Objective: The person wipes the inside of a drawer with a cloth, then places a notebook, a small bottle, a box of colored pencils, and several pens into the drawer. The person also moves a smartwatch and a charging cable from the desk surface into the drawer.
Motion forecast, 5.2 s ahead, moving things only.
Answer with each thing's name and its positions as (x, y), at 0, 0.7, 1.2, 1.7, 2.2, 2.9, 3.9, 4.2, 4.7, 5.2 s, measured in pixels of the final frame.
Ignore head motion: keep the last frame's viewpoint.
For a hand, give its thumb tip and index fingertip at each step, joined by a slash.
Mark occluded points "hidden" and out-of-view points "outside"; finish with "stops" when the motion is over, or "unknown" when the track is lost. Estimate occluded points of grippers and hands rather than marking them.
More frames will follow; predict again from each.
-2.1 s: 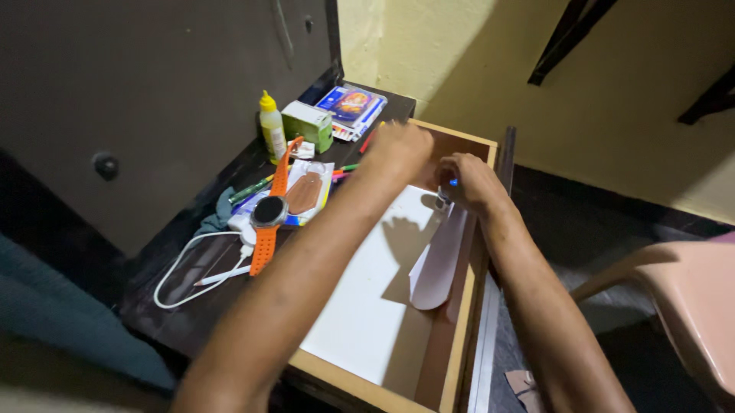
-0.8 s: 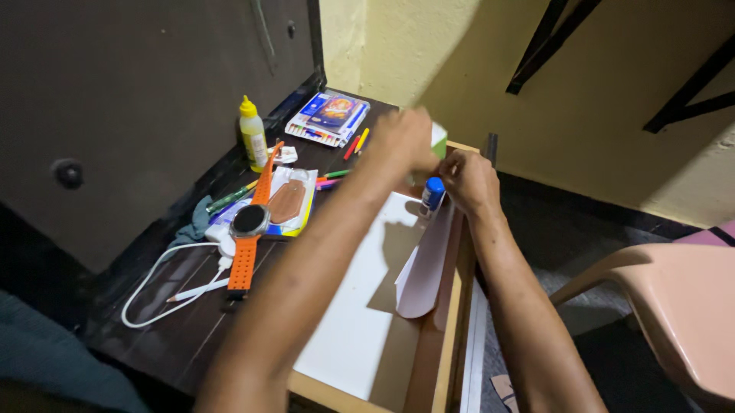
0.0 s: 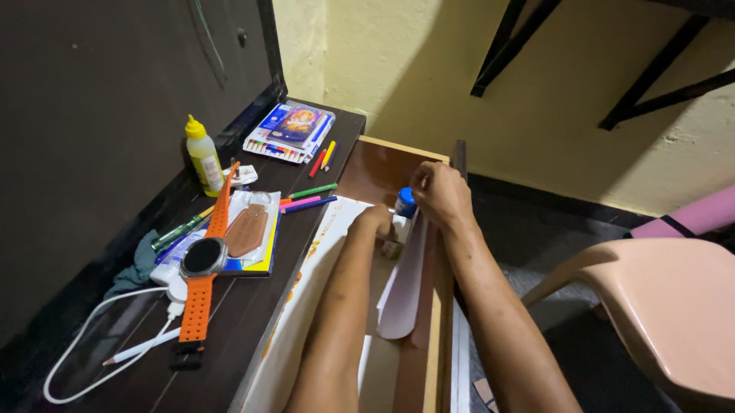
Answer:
blue colored pencil box: (289, 133) (289, 133) (289, 133) (289, 133) (289, 133) (289, 133) (288, 128) (298, 111) (329, 110) (326, 202)
small purple picture box: (296, 124) (296, 124) (296, 124) (296, 124) (296, 124) (296, 124) (291, 107) (318, 81) (332, 74) (303, 168)
left hand: (386, 234)/(390, 225) (391, 202)/(391, 224) (389, 210)/(388, 197) (399, 202)/(400, 196) (248, 188)/(261, 177) (237, 199)/(240, 185) (243, 186)/(244, 188) (244, 184)/(246, 186) (254, 179)/(252, 133) (308, 198)/(294, 169)
right hand: (418, 186)/(415, 182) (418, 189)/(415, 184) (415, 188)/(414, 183) (410, 186)/(414, 183) (406, 194)/(404, 188) (342, 156)/(349, 131) (299, 127)/(334, 80) (321, 95)/(327, 88) (362, 91)/(363, 72) (364, 168)/(365, 144)

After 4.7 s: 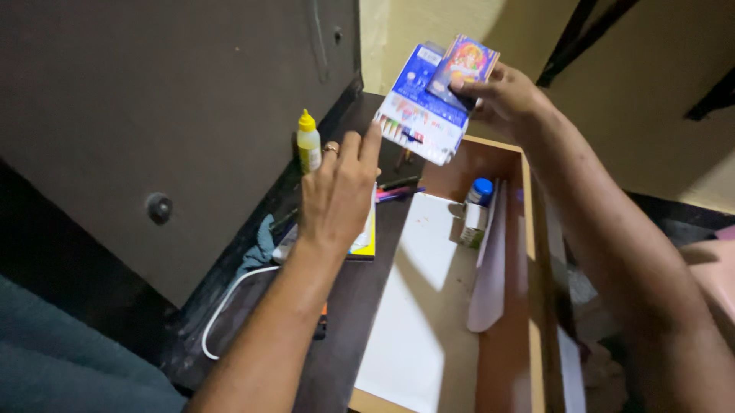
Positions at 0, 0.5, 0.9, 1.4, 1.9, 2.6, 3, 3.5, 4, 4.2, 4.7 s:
blue colored pencil box: (425, 106) (446, 199) (432, 192) (436, 201) (465, 189) (445, 234) (443, 257) (448, 268) (438, 266) stops
small purple picture box: (464, 70) (490, 158) (516, 160) (453, 269) (453, 269) (453, 269) hidden hidden hidden hidden hidden
left hand: (371, 172)/(374, 128) (424, 190)/(405, 162) (400, 182)/(391, 164) (403, 189)/(396, 162) (427, 204)/(400, 156) (426, 201)/(432, 166) (426, 202)/(432, 171) (428, 204)/(430, 171) (382, 184)/(404, 161) (361, 170)/(382, 148) (367, 184)/(380, 171)
right hand: (458, 86)/(456, 68) (472, 161)/(465, 138) (519, 149)/(509, 144) (466, 192)/(455, 181) (482, 175)/(469, 172) (448, 207)/(435, 196) (428, 236)/(415, 217) (439, 288)/(399, 249) (436, 254)/(413, 222) (463, 205)/(450, 203) (426, 165)/(389, 147)

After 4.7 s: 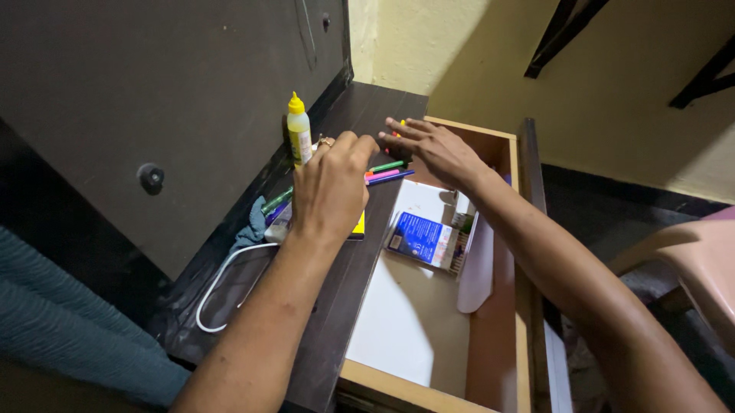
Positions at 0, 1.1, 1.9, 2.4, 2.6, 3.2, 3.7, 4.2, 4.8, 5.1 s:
bunch of colored pencils: (388, 173) (385, 170) (377, 166) (388, 155) (396, 143) (354, 144) (392, 137) (404, 186) (435, 170) (449, 173)
left hand: (357, 163)/(370, 150) (357, 165)/(367, 156) (355, 164)/(364, 159) (346, 168)/(353, 158) (344, 175)/(345, 160) (344, 183)/(328, 187) (345, 182)/(335, 172) (371, 169)/(386, 116) (395, 195)/(425, 136) (421, 211)/(433, 143)
right hand: (416, 149)/(379, 131) (395, 166)/(392, 155) (380, 178)/(386, 161) (400, 165)/(408, 159) (414, 150)/(417, 147) (351, 167)/(345, 148) (395, 154)/(395, 153) (392, 176)/(384, 199) (406, 167)/(408, 179) (434, 146)/(426, 162)

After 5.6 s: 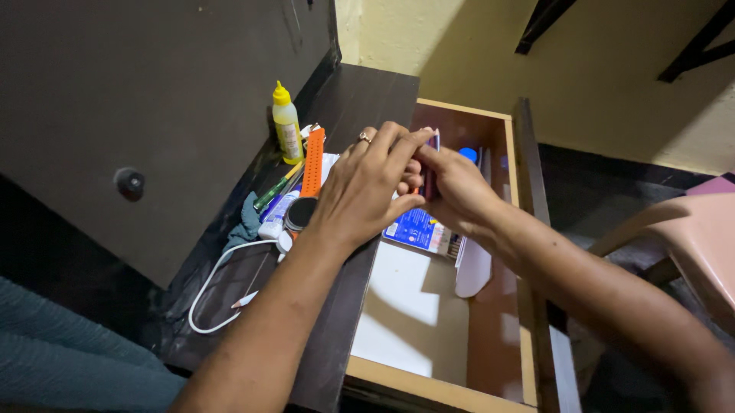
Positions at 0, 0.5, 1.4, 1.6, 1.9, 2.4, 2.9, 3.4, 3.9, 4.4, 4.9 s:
blue colored pencil box: (421, 232) (421, 232) (421, 232) (421, 232) (421, 232) (421, 232) (421, 232) (421, 232) (421, 232) (425, 224) (435, 206)
bunch of colored pencils: (430, 166) (428, 165) (425, 164) (470, 129) (487, 148) (438, 178) (469, 138) (507, 126) (502, 126) (498, 129) (495, 130)
short yellow pencil: (443, 221) (443, 221) (435, 168) (433, 155) (445, 165) (469, 146) (491, 130) (510, 115) (507, 117) (502, 120) (497, 122)
left hand: (422, 206)/(428, 131) (423, 196)/(424, 144) (412, 186)/(404, 169) (405, 187)/(398, 174) (424, 196)/(422, 149) (431, 171)/(418, 159) (462, 110)/(452, 110) (500, 67)/(496, 72) (413, 217)/(421, 187) (404, 225)/(391, 209) (419, 188)/(412, 181)
right hand: (421, 142)/(411, 157) (431, 200)/(434, 188) (429, 194)/(426, 177) (455, 163)/(470, 152) (477, 175)/(467, 147) (410, 198)/(410, 204) (447, 131)/(463, 161) (496, 108)/(493, 136) (491, 113)/(488, 144) (485, 118)/(486, 149) (481, 121)/(484, 146)

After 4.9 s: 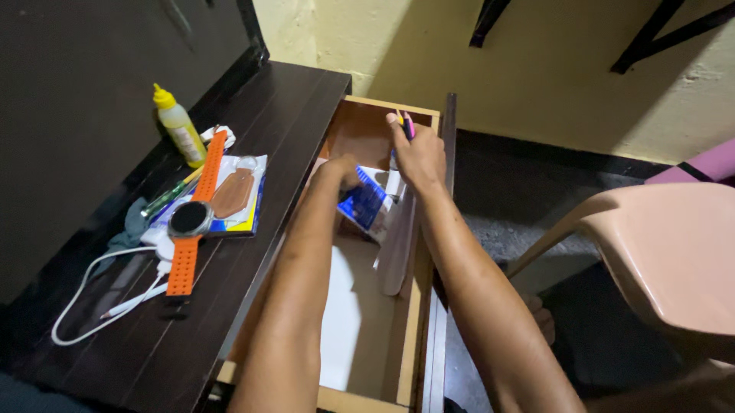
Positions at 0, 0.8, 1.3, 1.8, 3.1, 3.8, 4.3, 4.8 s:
blue colored pencil box: (370, 204) (346, 140) (335, 128) (325, 117) (340, 84) (351, 92) (348, 87) (333, 81)
bunch of colored pencils: (408, 126) (413, 126) (389, 131) hidden (408, 120) (417, 123) (413, 125) (406, 126)
short yellow pencil: (400, 118) (406, 115) hidden hidden (404, 109) (414, 110) (409, 112) (401, 117)
left hand: (358, 186)/(352, 179) (329, 113)/(308, 82) (361, 168)/(341, 74) (361, 146)/(386, 148) (293, 92)/(281, 61) (296, 95)/(299, 76) (296, 105)/(292, 77) (314, 110)/(269, 59)
right hand: (390, 117)/(401, 143) (391, 114)/(398, 144) (372, 118)/(369, 161) (392, 111)/(394, 150) (384, 114)/(393, 130) (392, 115)/(396, 123) (389, 116)/(392, 125) (376, 125)/(377, 126)

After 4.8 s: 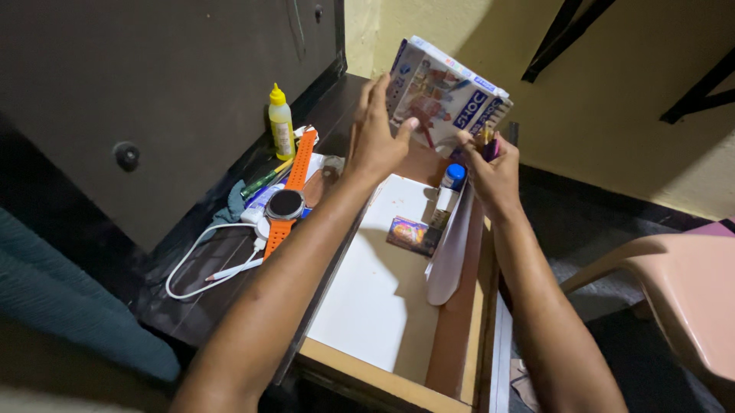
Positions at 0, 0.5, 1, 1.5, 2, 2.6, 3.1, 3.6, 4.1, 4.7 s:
blue colored pencil box: (446, 98) (430, 108) (396, 128) (398, 113) (416, 124) (443, 122) (451, 127) (461, 133) (461, 133) (450, 143)
bunch of colored pencils: (489, 145) (478, 150) (457, 170) (469, 171) (474, 167) (504, 141) (496, 140) (506, 140) (516, 139) (495, 145)
short yellow pencil: (486, 135) (471, 141) (443, 167) (459, 170) (464, 164) (497, 130) (492, 128) (504, 131) (512, 130) (491, 133)
left hand: (411, 121)/(383, 72) (391, 120)/(367, 75) (384, 71)/(367, 82) (352, 63)/(387, 54) (351, 73)/(381, 92) (442, 130)/(373, 90) (451, 141)/(399, 108) (461, 135)/(460, 165) (456, 159)/(419, 116) (454, 179)/(424, 140)
right hand: (462, 140)/(460, 141) (453, 148)/(458, 151) (430, 165)/(436, 154) (442, 165)/(443, 147) (454, 145)/(459, 129) (472, 125)/(466, 139) (467, 125)/(467, 147) (477, 128)/(468, 136) (489, 128)/(479, 130) (465, 141)/(466, 137)

